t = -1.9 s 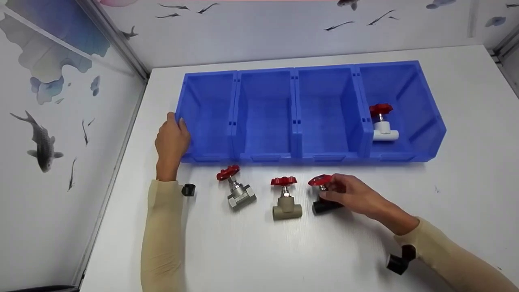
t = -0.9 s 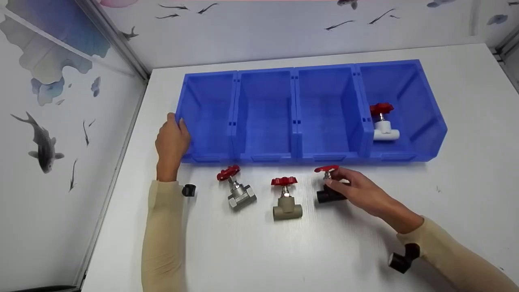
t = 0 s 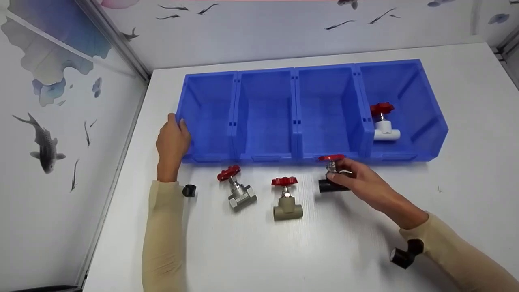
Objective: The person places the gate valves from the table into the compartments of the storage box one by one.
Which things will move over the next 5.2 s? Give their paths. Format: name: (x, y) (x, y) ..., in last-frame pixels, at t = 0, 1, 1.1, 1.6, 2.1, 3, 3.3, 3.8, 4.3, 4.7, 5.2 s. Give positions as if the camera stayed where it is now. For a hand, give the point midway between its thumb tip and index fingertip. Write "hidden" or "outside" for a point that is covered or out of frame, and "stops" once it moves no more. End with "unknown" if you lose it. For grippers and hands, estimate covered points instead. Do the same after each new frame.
black gate valve with red handwheel: (332, 176) (337, 164) (338, 164) (337, 159) (337, 155) (333, 147) (333, 144) (330, 139) (327, 133) (327, 129) (329, 125)
right hand: (331, 174) (336, 163) (336, 162) (336, 158) (335, 152) (332, 144) (331, 141) (329, 136) (326, 130) (326, 127) (328, 123)

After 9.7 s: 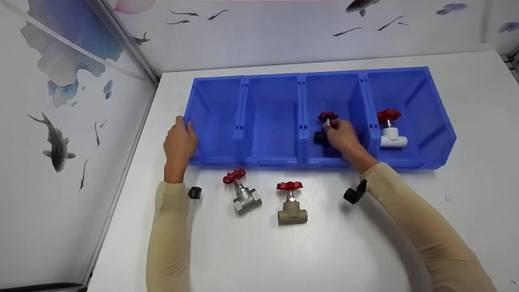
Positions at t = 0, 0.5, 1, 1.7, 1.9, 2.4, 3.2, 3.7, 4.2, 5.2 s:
right hand: (329, 126) (328, 126) (328, 127) (329, 127) (329, 126) (333, 125) (333, 124) (335, 125) (349, 121) (371, 112)

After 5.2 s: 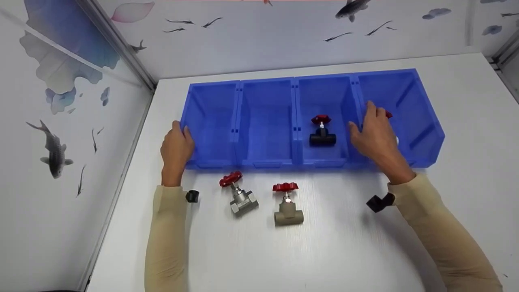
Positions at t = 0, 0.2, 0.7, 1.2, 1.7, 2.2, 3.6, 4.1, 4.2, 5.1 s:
left hand: (189, 128) (189, 128) (189, 127) (189, 128) (189, 128) (187, 131) (205, 147) (229, 160) (234, 163) (264, 187)

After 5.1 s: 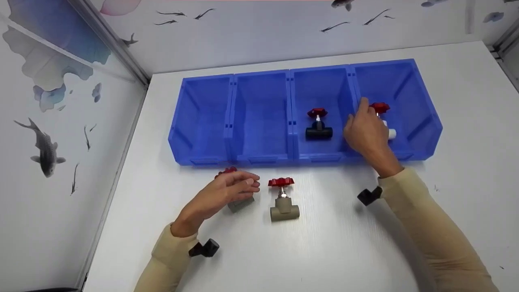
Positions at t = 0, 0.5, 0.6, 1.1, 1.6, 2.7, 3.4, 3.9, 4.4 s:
left hand: (259, 182) (269, 191) (270, 192) (274, 194) (277, 195) (290, 198) (288, 195) (287, 194) (284, 192)

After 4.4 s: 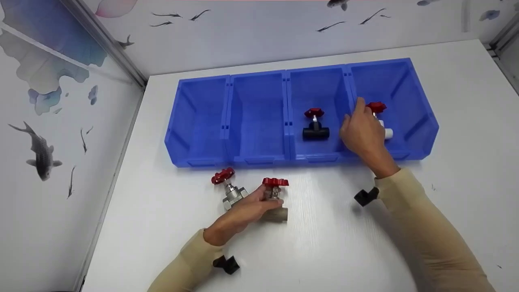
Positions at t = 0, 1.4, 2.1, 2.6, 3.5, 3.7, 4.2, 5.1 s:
tan gate valve with red handwheel: (274, 202) (271, 187) (264, 169) (261, 157) (258, 144) (258, 140) (260, 135) (261, 129)
left hand: (281, 193) (280, 182) (274, 166) (270, 153) (267, 139) (266, 136) (268, 132) (270, 127)

